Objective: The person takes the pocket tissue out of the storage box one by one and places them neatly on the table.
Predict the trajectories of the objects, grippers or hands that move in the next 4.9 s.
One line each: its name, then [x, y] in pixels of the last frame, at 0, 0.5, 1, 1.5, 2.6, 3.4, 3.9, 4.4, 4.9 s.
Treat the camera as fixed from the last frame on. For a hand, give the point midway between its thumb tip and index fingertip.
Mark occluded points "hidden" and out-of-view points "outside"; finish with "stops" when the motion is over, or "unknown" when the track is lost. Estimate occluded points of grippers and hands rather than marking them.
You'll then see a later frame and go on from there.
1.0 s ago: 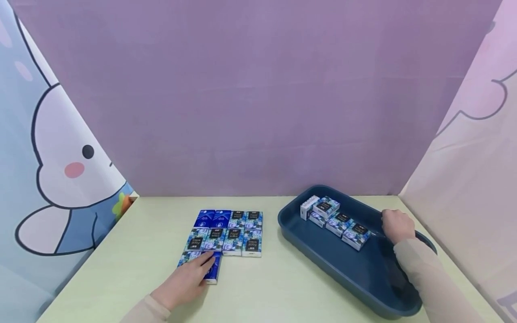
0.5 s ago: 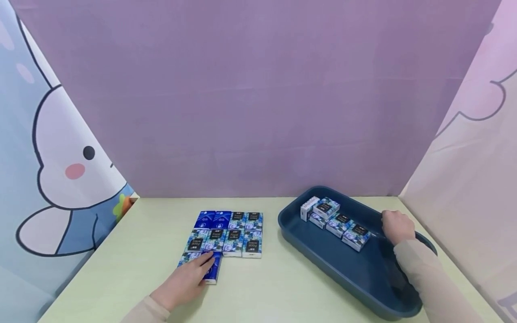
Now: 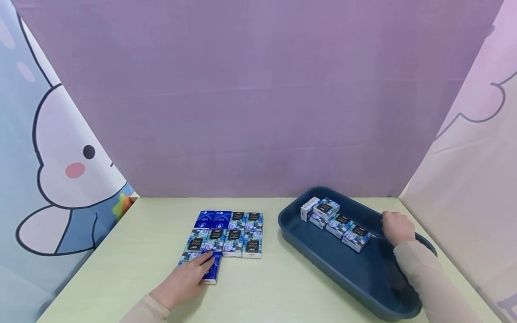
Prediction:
blue floral tissue pack: [356, 237] [356, 237] [356, 237] [356, 237] [359, 240] [360, 240] [359, 241] [357, 237] [343, 229]
left hand: [208, 271] [208, 271] [239, 251] [325, 239] [354, 242] [358, 245] [359, 243] [356, 237] [344, 229]

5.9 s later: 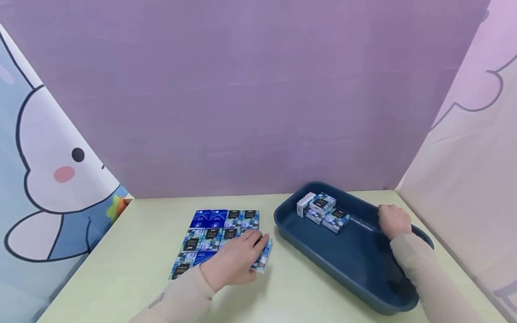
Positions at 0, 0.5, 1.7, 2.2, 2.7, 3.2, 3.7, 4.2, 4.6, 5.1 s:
blue floral tissue pack: [261, 254] [236, 266] [229, 271] [228, 271] [228, 269] [228, 267] [227, 267] [226, 267] stops
left hand: [261, 252] [236, 265] [228, 272] [227, 272] [225, 270] [225, 270] [226, 270] [291, 237] [340, 217] [334, 224]

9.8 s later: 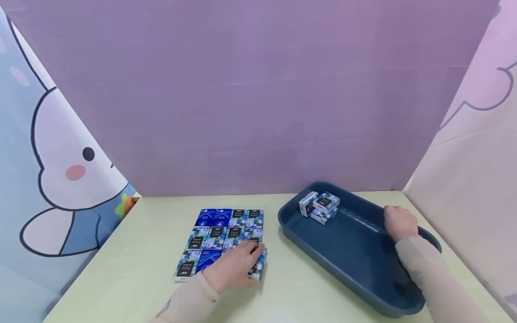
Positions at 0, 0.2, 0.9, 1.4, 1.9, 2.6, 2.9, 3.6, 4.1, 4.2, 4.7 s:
blue floral tissue pack: [257, 264] [255, 268] [252, 273] [252, 269] [252, 267] [251, 268] [252, 267] [251, 267] [250, 271] stops
left hand: [259, 263] [257, 267] [255, 275] [253, 270] [253, 270] [252, 269] [251, 269] [250, 273] [275, 244] [286, 234] unknown

